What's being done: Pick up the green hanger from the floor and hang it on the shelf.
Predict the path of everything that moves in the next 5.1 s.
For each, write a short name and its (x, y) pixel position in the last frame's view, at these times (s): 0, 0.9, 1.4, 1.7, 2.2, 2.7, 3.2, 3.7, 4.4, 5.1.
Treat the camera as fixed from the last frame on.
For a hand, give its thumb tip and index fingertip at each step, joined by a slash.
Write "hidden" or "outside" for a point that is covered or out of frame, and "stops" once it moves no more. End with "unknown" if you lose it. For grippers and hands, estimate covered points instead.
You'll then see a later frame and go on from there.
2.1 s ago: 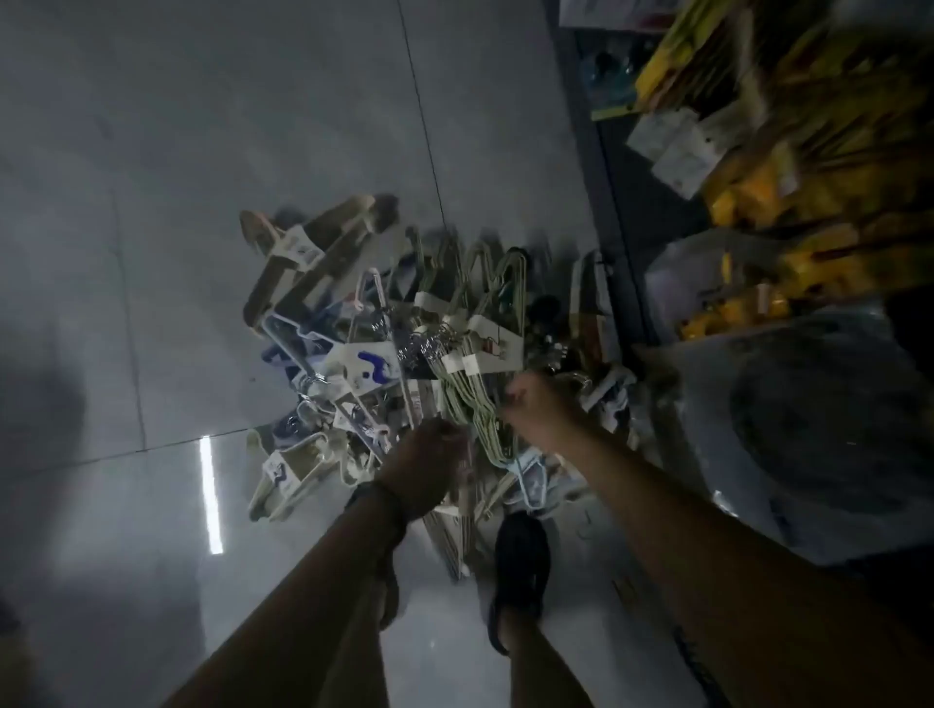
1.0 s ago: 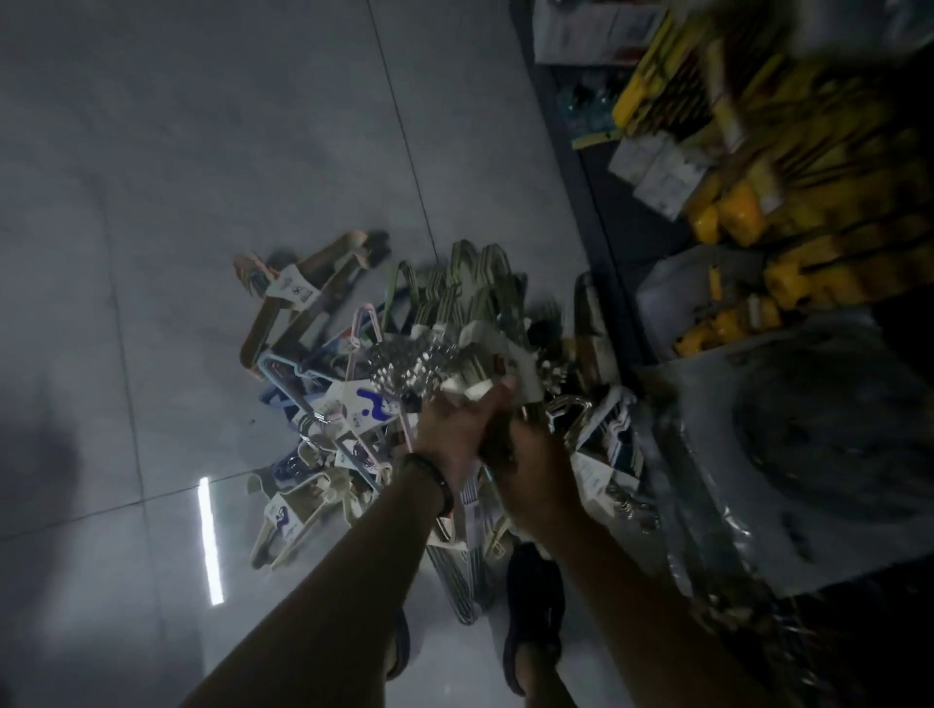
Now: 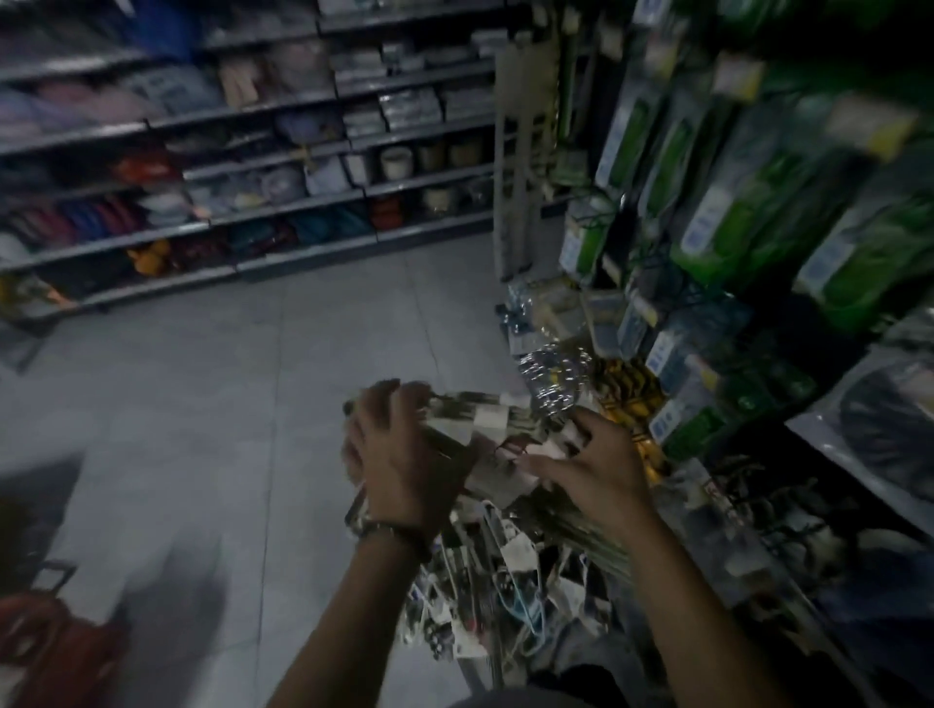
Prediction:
green hanger bundle: (474, 431) outside hidden hidden hidden hidden hidden hidden hidden hidden
left hand: (487, 450)/(431, 398) outside unknown

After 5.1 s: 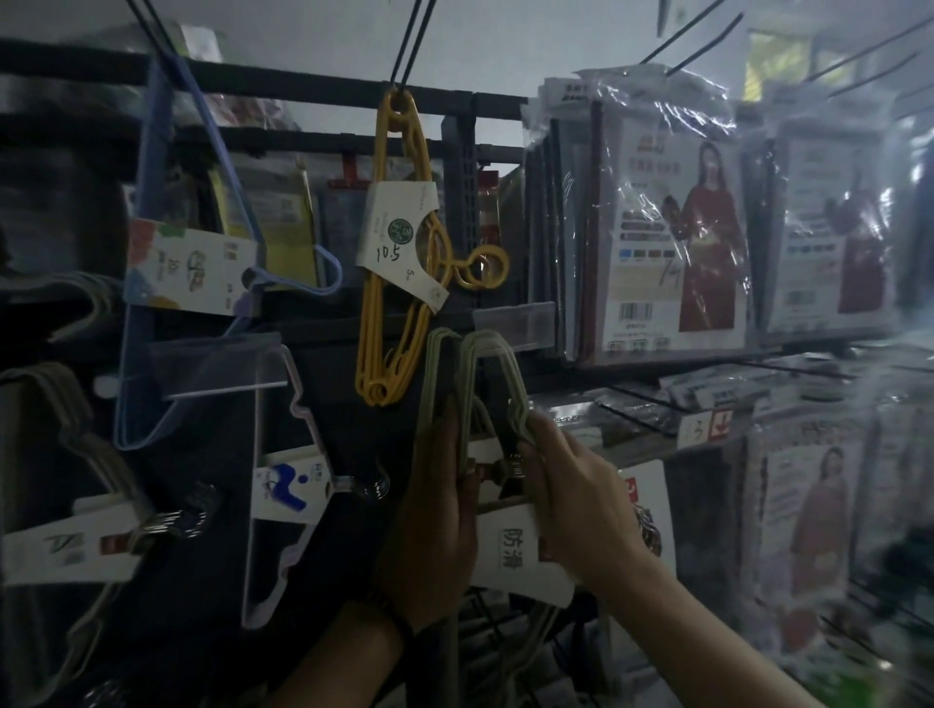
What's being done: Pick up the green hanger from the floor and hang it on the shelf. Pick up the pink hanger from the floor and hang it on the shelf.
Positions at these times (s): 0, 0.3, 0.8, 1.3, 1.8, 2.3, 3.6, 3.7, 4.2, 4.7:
green hanger bundle: (508, 540) (508, 530) (502, 509) (467, 470) (479, 473) hidden hidden hidden hidden hidden
left hand: (480, 465)/(458, 398) (483, 469)/(463, 398) (481, 460)/(463, 389) (473, 510)/(451, 456) outside unknown
right hand: (526, 445)/(518, 424) (540, 433)/(529, 407) (516, 409)/(512, 402) (496, 410)/(487, 412) outside unknown

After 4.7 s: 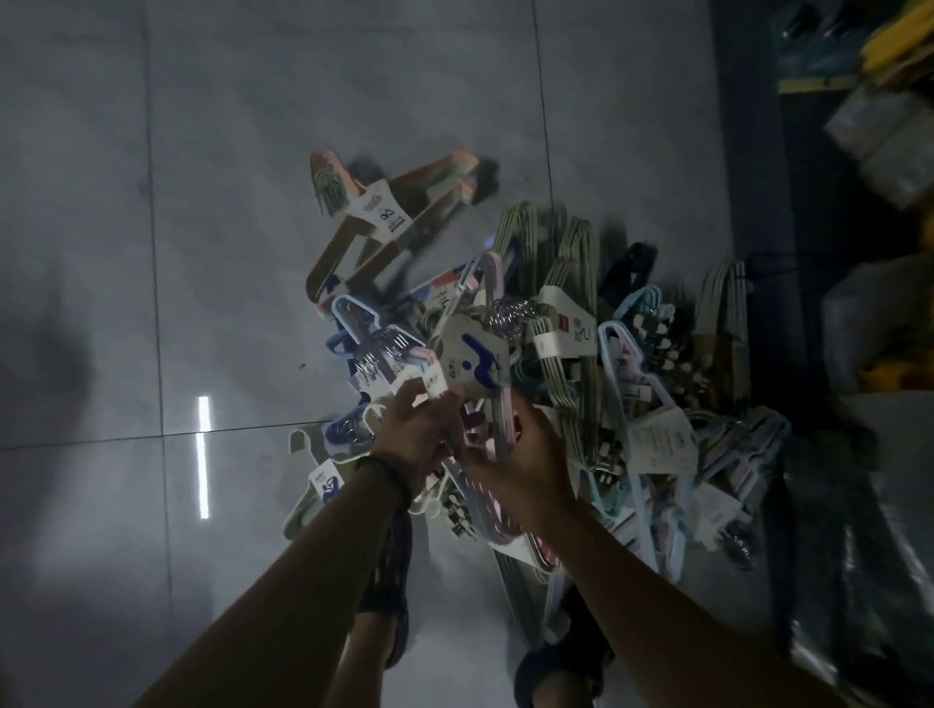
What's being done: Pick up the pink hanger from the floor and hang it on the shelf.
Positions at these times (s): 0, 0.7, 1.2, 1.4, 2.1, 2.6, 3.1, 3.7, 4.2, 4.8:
pink and blue hanger bundle: (474, 372) (399, 404) (353, 402) (347, 407) (298, 447) (253, 476) (160, 542) (339, 502) (326, 479) (279, 476)
pink and blue hanger bundle: (397, 365) (450, 400) (430, 392) (429, 391) (405, 403) (369, 439) (349, 476) (387, 453) (373, 436) (318, 424)
olive green hanger bundle: (566, 328) (526, 347) (430, 393) (430, 393) (430, 393) (430, 393) (430, 393) (430, 393) (430, 393) (408, 391)
left hand: (462, 392)/(454, 388) (409, 412)/(389, 398) (354, 423)/(329, 417) (347, 433)/(324, 422) (291, 464)/(274, 452) (256, 482)/(236, 477) (180, 560)/(149, 564) (378, 505)/(305, 484) (347, 479)/(296, 467) (279, 470)/(218, 466)
right hand: (450, 448)/(488, 389) (455, 379)/(493, 338) (446, 435)/(452, 439) (431, 426)/(467, 402) (390, 428)/(404, 432) (335, 456)/(348, 482) (334, 449)/(317, 480) (375, 453)/(372, 471) (490, 445)/(528, 402) (474, 452)/(486, 445)

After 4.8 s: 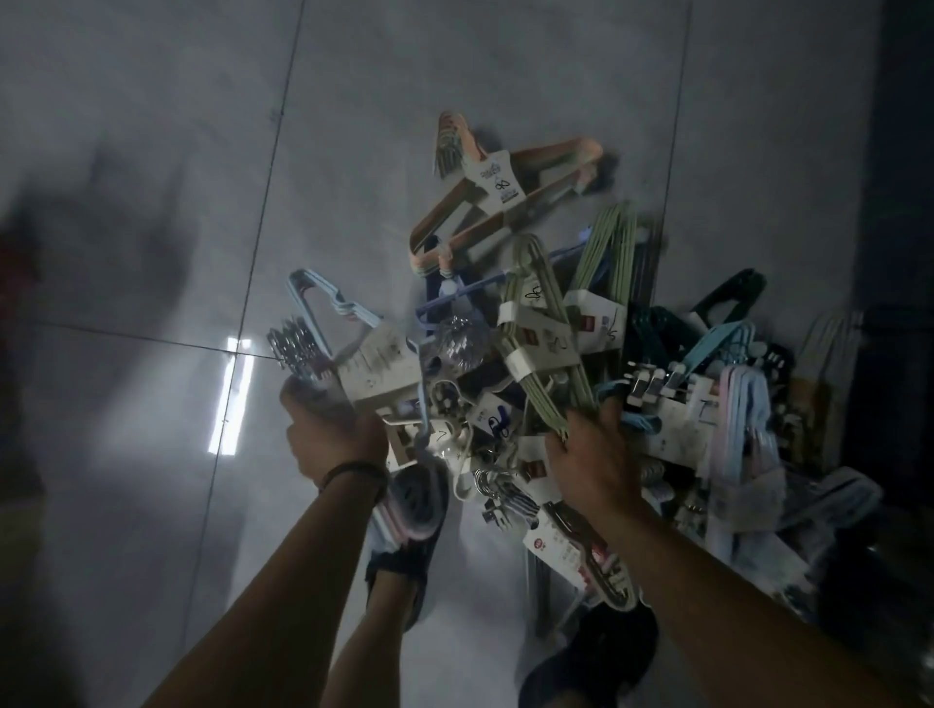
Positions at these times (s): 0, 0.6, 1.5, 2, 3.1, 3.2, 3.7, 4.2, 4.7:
olive green hanger bundle: (543, 339) (601, 368) hidden hidden hidden hidden hidden hidden hidden
left hand: (363, 401)/(309, 382) (391, 405)/(326, 377) unknown
right hand: (552, 434)/(564, 431) (557, 453)/(608, 432) unknown

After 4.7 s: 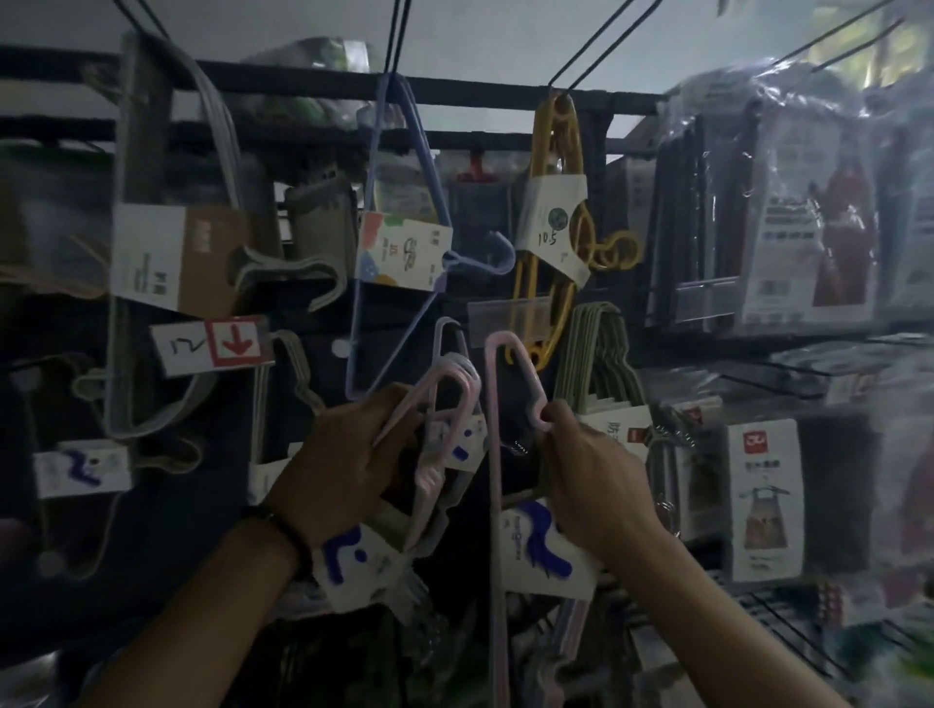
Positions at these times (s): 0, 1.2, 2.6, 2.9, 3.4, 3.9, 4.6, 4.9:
pink and blue hanger bundle: (382, 540) (424, 561) (441, 491) (441, 506) (437, 557) (507, 545) (505, 503) (488, 471)
pink and blue hanger bundle: (537, 540) (504, 486) (514, 491) (493, 476) (477, 446) (472, 448) (472, 448) hidden
left hand: (413, 413)/(433, 405) (459, 446)/(483, 393) (454, 337)/(475, 291) (448, 373)/(459, 318) (435, 434)/(440, 392) (453, 383)/(445, 341) (484, 467)/(475, 395) (475, 470)/(463, 402)
right hand: (536, 440)/(544, 425) (510, 430)/(522, 404) (521, 431)/(524, 397) (489, 418)/(494, 384) (495, 381)/(496, 408) (506, 455)/(512, 443) (525, 454)/(523, 412) (494, 394)/(495, 378)

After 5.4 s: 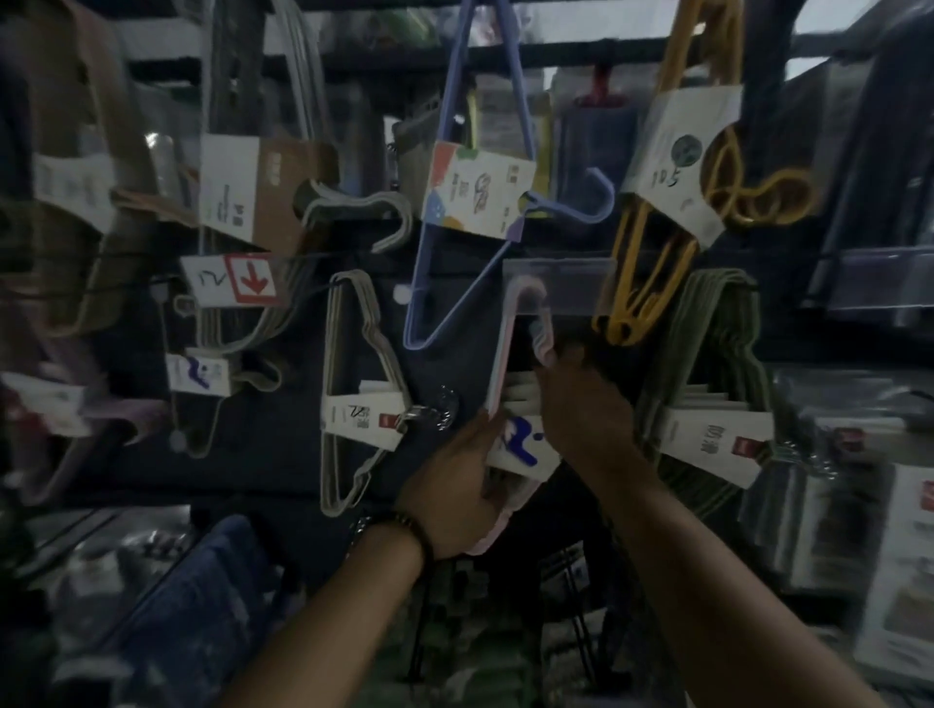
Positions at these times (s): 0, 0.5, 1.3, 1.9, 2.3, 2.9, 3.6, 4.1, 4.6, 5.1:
pink and blue hanger bundle: (521, 438) (498, 470) hidden hidden hidden hidden hidden hidden hidden hidden
left hand: (510, 474)/(507, 408) outside unknown
right hand: (548, 373)/(567, 361) outside outside outside outside outside outside outside outside outside

